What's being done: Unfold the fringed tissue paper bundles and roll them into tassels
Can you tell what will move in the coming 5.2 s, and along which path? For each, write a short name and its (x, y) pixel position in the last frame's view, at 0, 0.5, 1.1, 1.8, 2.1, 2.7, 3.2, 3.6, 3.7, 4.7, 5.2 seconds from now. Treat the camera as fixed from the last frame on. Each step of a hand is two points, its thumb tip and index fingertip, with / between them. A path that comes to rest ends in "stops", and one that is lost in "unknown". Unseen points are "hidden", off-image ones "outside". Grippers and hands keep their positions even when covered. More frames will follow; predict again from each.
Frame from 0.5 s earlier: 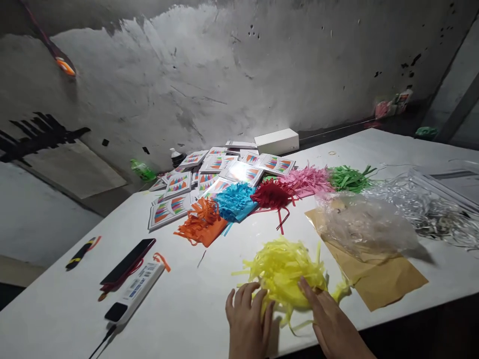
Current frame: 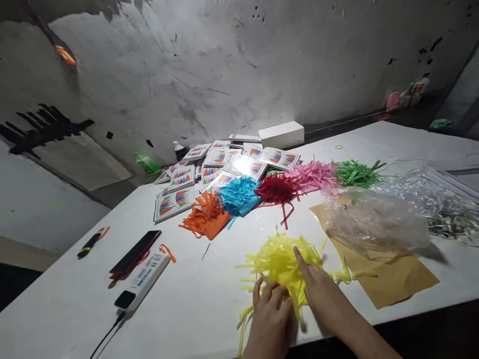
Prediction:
yellow fringed tissue paper sheet: (284, 267) (303, 271) (296, 272) (300, 279) (300, 283) (301, 284) (302, 281) (292, 283) (292, 282) hidden hidden
yellow fringed tissue paper sheet: hidden hidden hidden hidden hidden hidden hidden hidden hidden (292, 255) (283, 259)
left hand: (289, 302)/(296, 303) (292, 310)/(298, 302) (284, 299)/(288, 290) (293, 294)/(298, 297) (295, 303)/(304, 304) (289, 289)/(298, 296) (287, 273)/(293, 284) (259, 271)/(266, 257) (260, 272)/(267, 256) (259, 260)/(264, 258) (260, 263)/(267, 253)

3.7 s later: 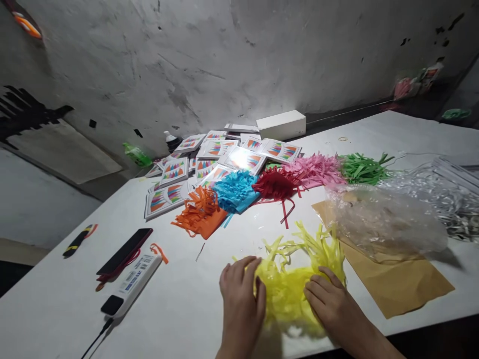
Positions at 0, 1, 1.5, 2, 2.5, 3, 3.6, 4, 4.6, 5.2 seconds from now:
yellow fringed tissue paper sheet: (293, 289) hidden hidden (323, 321) (310, 328) (297, 337) (307, 342) (308, 345) (308, 341) (307, 337)
yellow fringed tissue paper sheet: hidden (293, 256) (283, 260) (271, 255) stops
left hand: (258, 278)/(266, 261) (257, 262)/(263, 259) (258, 265)/(266, 253) (323, 352)/(330, 334) (289, 341)/(302, 318) (243, 315)/(254, 297) (297, 350)/(311, 350) (294, 351)/(304, 356) (290, 329)/(292, 340) (282, 326)/(284, 337)

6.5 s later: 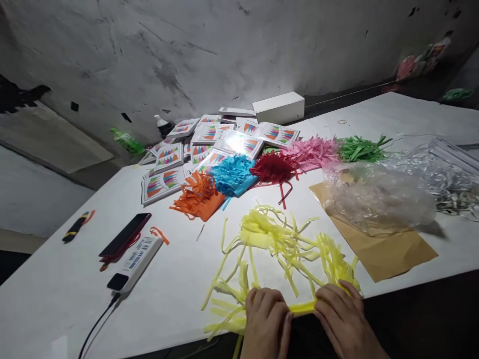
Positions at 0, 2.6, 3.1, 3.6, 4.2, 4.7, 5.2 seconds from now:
yellow fringed tissue paper sheet: (299, 308) hidden hidden hidden (377, 230) (394, 233) (367, 265)
clear plastic bag of rubber bands: (378, 197) (378, 197) (378, 197) (360, 195) (354, 195) (370, 201) (370, 201)

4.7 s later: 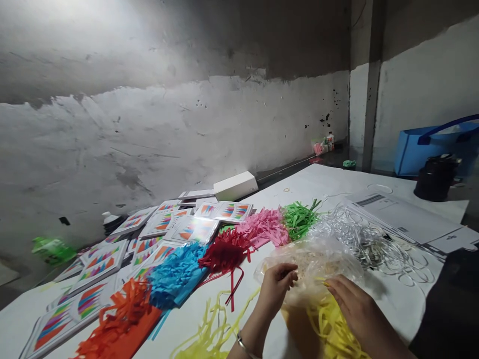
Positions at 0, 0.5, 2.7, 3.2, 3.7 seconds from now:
yellow fringed tissue paper sheet: (333, 324) outside hidden outside outside
yellow fringed tissue paper sheet: (208, 339) (208, 339) (208, 339) outside outside
left hand: (295, 274)/(299, 268) outside unknown
right hand: (333, 290)/(320, 285) outside unknown

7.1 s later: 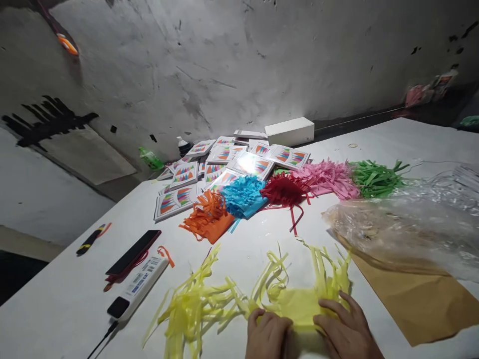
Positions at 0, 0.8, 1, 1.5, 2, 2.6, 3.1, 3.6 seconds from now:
yellow fringed tissue paper sheet: (299, 305) (300, 302) (300, 307) (299, 316) (298, 318) (298, 325) (296, 322) (298, 327)
right hand: (329, 325)/(314, 323) (322, 320)/(303, 316) (316, 322)/(303, 323) (318, 305)/(317, 317) (312, 319)/(306, 332) (318, 303)/(318, 316) (305, 321)/(303, 334) (315, 313)/(311, 326)

